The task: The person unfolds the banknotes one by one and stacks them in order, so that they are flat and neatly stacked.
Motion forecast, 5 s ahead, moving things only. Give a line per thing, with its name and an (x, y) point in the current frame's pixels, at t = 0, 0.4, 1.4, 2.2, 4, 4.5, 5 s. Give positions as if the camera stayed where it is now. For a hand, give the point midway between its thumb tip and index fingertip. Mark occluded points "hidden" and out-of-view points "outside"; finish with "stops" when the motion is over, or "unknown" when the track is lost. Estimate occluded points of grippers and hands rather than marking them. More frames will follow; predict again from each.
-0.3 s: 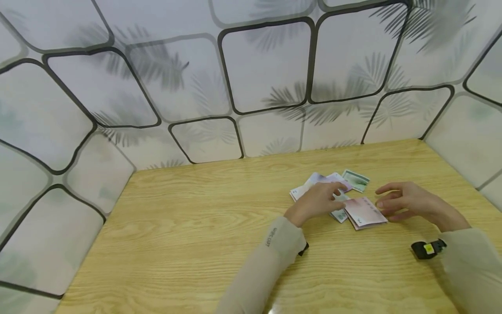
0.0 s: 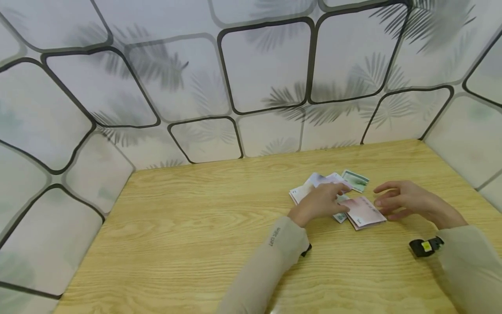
pink 100 banknote: (364, 213) (363, 212) (363, 214) (357, 199) (330, 182) (320, 184) (313, 186)
left hand: (349, 200) (357, 207) (355, 204) (341, 180) (297, 174) (286, 172) (279, 176)
right hand: (373, 196) (372, 196) (372, 197) (367, 206) unknown

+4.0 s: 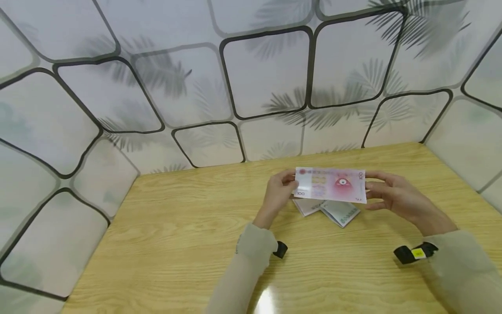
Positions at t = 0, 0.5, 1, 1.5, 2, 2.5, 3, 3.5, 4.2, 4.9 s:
pink 100 banknote: (330, 185) (320, 187) (311, 189) (299, 189) (294, 190) (287, 192) (277, 194) (267, 201) (259, 212) (251, 216)
left hand: (298, 177) (287, 175) (280, 179) (271, 182) (265, 184) (257, 187) (250, 190) (242, 193) (236, 196) (231, 198)

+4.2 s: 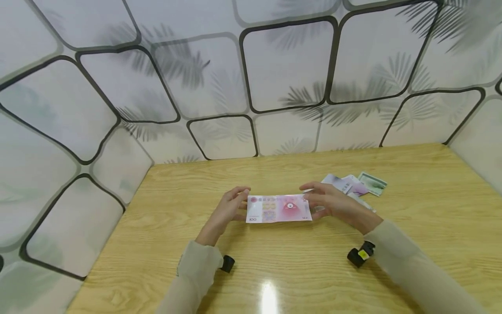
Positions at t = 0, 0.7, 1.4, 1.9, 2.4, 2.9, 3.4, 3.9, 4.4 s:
pink 100 banknote: (278, 208) (271, 212) stops
left hand: (249, 190) (244, 192) (235, 187) (254, 183) (273, 184) (291, 187) (306, 190) (319, 194) (331, 200)
right hand: (301, 192) (296, 196) (307, 188) (328, 180) (344, 178) (356, 180) (366, 182) (370, 185) (369, 187)

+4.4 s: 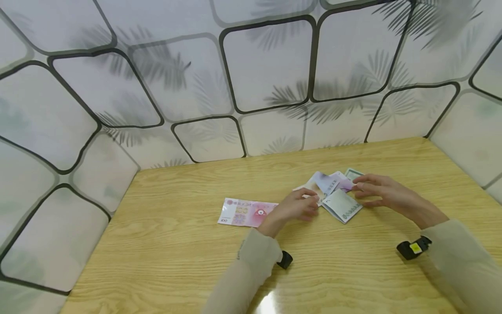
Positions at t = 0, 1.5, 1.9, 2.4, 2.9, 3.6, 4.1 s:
teal 50 banknote: (342, 206) (341, 206) (342, 197) (341, 198) (335, 195) (326, 197) (321, 188)
left hand: (318, 197) (329, 193) (329, 199) (324, 198) (313, 183) (300, 185) (292, 182)
right hand: (355, 183) (348, 188) (345, 184) stops

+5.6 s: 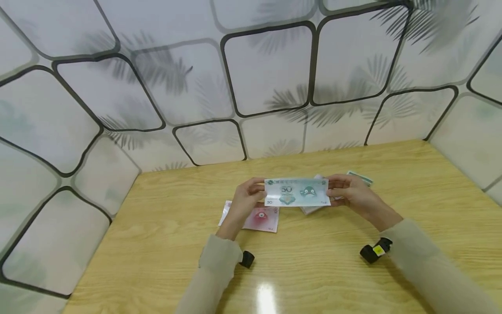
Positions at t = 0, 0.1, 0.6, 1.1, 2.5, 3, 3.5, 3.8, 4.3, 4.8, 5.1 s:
teal 50 banknote: (297, 192) (295, 192) (283, 193) (272, 195) (253, 208) (250, 211) (250, 213) stops
left hand: (267, 186) (265, 186) (254, 187) (245, 187) (225, 195) (223, 199) (224, 201) (223, 201) (220, 200) stops
right hand: (322, 187) (320, 187) (310, 191) (299, 195) (279, 200) (276, 199) (275, 204) (275, 204) (272, 204) (273, 204) (278, 201)

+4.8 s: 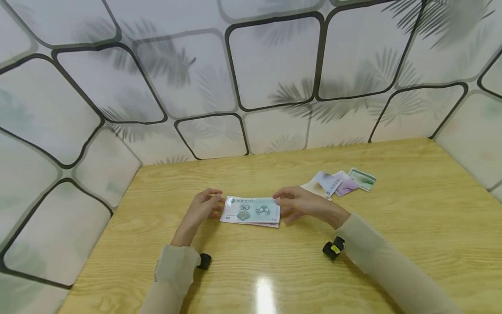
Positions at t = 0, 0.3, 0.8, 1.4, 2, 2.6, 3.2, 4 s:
left hand: (221, 194) (221, 193) (233, 185) (252, 182) (271, 185) (285, 188) (293, 191) (298, 187)
right hand: (275, 200) (280, 197) (298, 185) (315, 177) (323, 177) (325, 179) (322, 180) (318, 182)

